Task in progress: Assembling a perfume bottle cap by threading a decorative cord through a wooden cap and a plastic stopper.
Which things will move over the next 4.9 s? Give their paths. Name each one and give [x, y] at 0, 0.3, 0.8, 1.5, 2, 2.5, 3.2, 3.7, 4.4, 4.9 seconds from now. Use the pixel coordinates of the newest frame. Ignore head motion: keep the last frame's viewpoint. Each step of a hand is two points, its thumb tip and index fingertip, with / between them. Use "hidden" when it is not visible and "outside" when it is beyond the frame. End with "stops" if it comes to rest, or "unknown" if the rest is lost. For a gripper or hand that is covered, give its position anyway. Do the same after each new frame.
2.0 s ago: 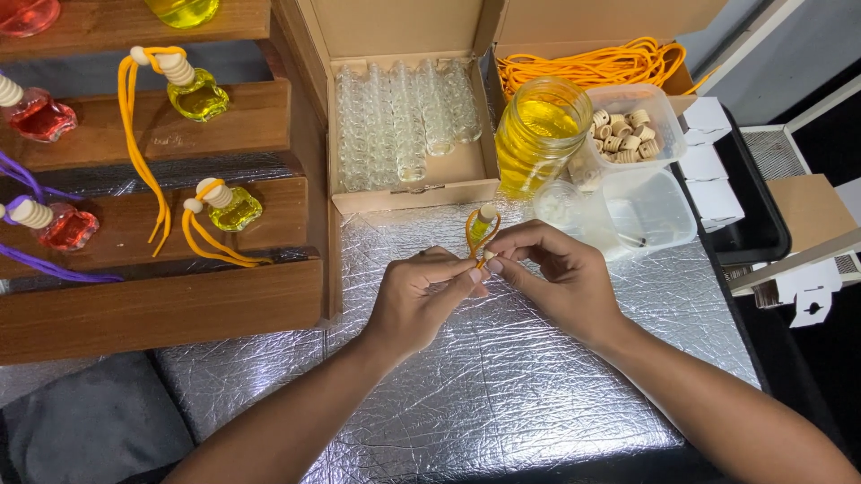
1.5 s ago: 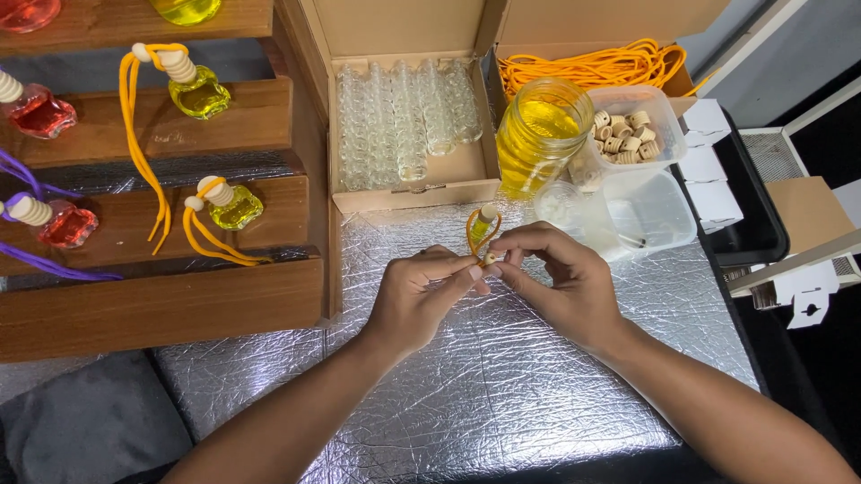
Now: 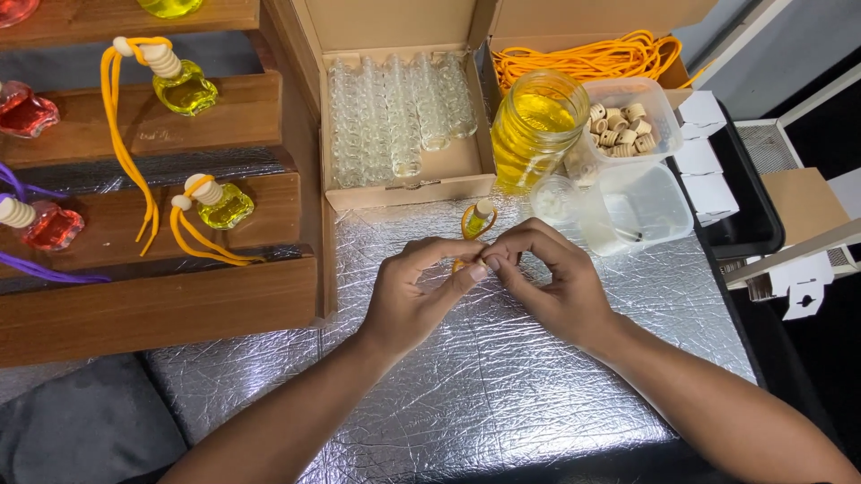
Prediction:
orange cord: [468, 258] [467, 258] [492, 259] [513, 251] [514, 257] [453, 285] [463, 295] [463, 296] [477, 300] [495, 295]
left hand: [478, 273]/[488, 250] [479, 268]/[485, 257] [481, 273]/[487, 262] [481, 272]/[486, 260] [479, 268]/[480, 247] [460, 246]/[452, 229] [472, 266]/[476, 248] [472, 271]/[479, 277] [482, 291]/[488, 292] [497, 305]/[502, 308]
right hand: [489, 260]/[486, 253] [491, 259]/[486, 253] [512, 245]/[509, 238] [570, 222]/[565, 218] [600, 252]/[597, 251] [504, 251]/[496, 241] [483, 243]/[484, 209] [493, 256]/[487, 267] [489, 242]/[479, 250] [490, 239]/[481, 250]

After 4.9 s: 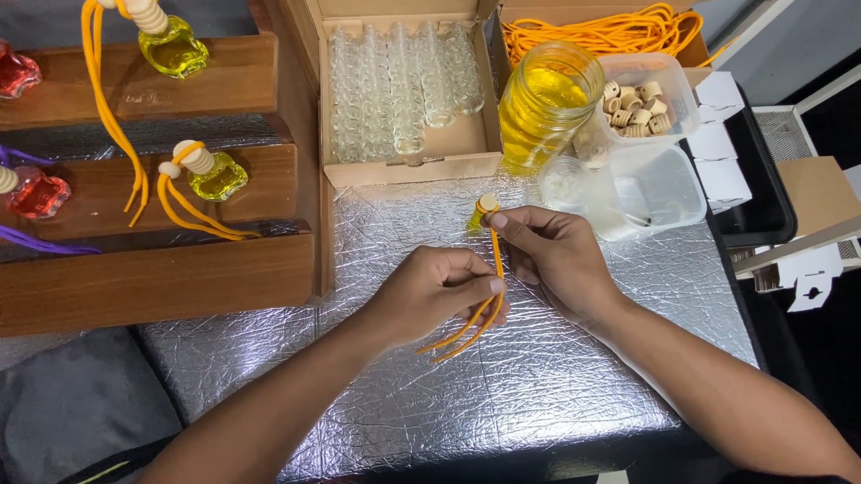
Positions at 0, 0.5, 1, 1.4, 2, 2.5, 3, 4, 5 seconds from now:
small yellow perfume bottle with wooden cap: [483, 212] [472, 235] [458, 243] [460, 240] [453, 235] [454, 245] [447, 239] [454, 237] [453, 219]
orange cord: [499, 280] [506, 298] [499, 286] [506, 286] [512, 290] [531, 304] [528, 279] [541, 325] [501, 293]
left hand: [501, 289]/[506, 293] [457, 250]/[491, 208] [467, 257]/[477, 228] [467, 253]/[477, 230] [458, 247]/[473, 225] [471, 245]/[487, 235] [463, 246]/[469, 228] [464, 248]/[473, 225] [468, 232]/[443, 219]
right hand: [495, 222]/[485, 233] [494, 238]/[479, 241] [496, 233]/[494, 211] [500, 227]/[495, 239] [490, 250]/[480, 251] [494, 250]/[484, 250] [500, 238]/[493, 238] [490, 250]/[480, 247] [482, 244]/[478, 192]

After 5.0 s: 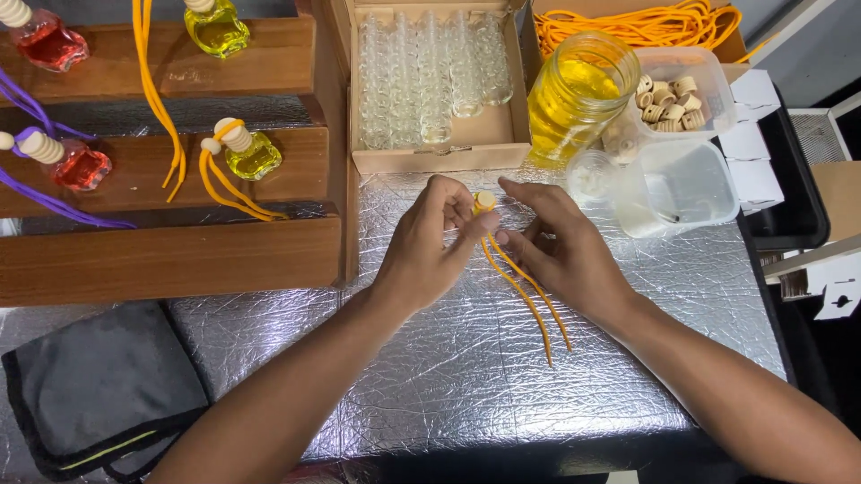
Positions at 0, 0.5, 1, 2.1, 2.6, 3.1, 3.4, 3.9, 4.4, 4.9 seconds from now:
small yellow perfume bottle with wooden cap: [482, 206] [506, 217] [506, 216] [502, 221] [503, 219] [497, 220] [499, 219] [511, 217] [514, 214] [510, 222]
orange cord: [525, 282] [523, 290] [506, 292] [493, 294] [484, 293] [456, 305] [418, 321] [429, 309] stops
left hand: [494, 220]/[469, 207] [487, 242]/[489, 238] [491, 234]/[487, 230] [480, 228]/[488, 226] [481, 236]/[488, 239] [475, 228]/[480, 235] [481, 216]/[486, 224] [490, 219]/[497, 218] [490, 218]/[497, 222] [491, 224]/[494, 225]
right hand: [507, 234]/[504, 182] [505, 242]/[502, 202] [505, 242]/[503, 202] [503, 237]/[491, 206] [513, 223]/[509, 208] [503, 227]/[502, 213] [498, 229]/[498, 213] [510, 225]/[511, 208] [514, 225]/[517, 205] [510, 235]/[509, 210]

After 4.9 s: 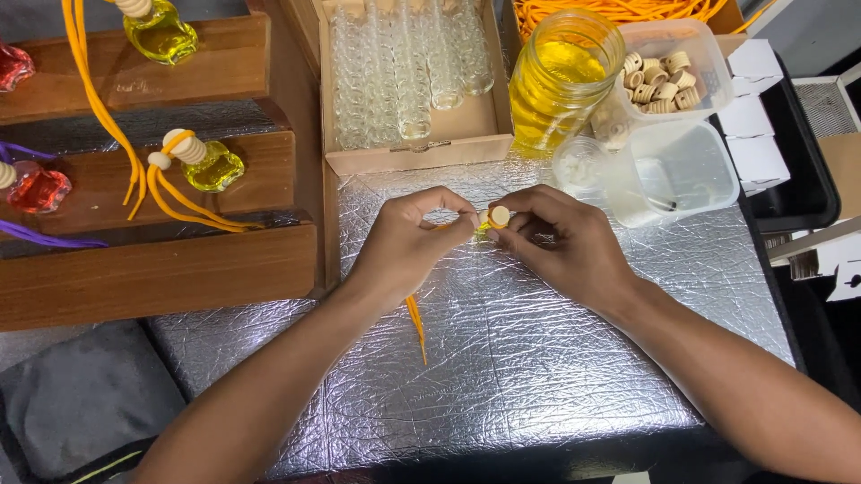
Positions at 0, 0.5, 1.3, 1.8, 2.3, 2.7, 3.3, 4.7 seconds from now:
small yellow perfume bottle with wooden cap: [494, 223] [488, 211] [466, 196] [454, 184] stops
orange cord: [414, 313] [419, 184] [388, 171] stops
small wooden bead: hidden [480, 199] [457, 186] [443, 171] stops
left hand: [473, 225]/[478, 226] [386, 168]/[397, 146] [479, 256]/[457, 194] [456, 239]/[448, 196] [461, 246]/[446, 193] [461, 249]/[445, 188] [459, 248]/[440, 184] [463, 248]/[431, 186]
right hand: [497, 236]/[494, 209] [500, 221]/[500, 197] [494, 213]/[498, 169] [494, 213]/[491, 194] [486, 222]/[480, 201] [481, 229]/[475, 199] [487, 225]/[469, 199] [484, 228]/[472, 189]

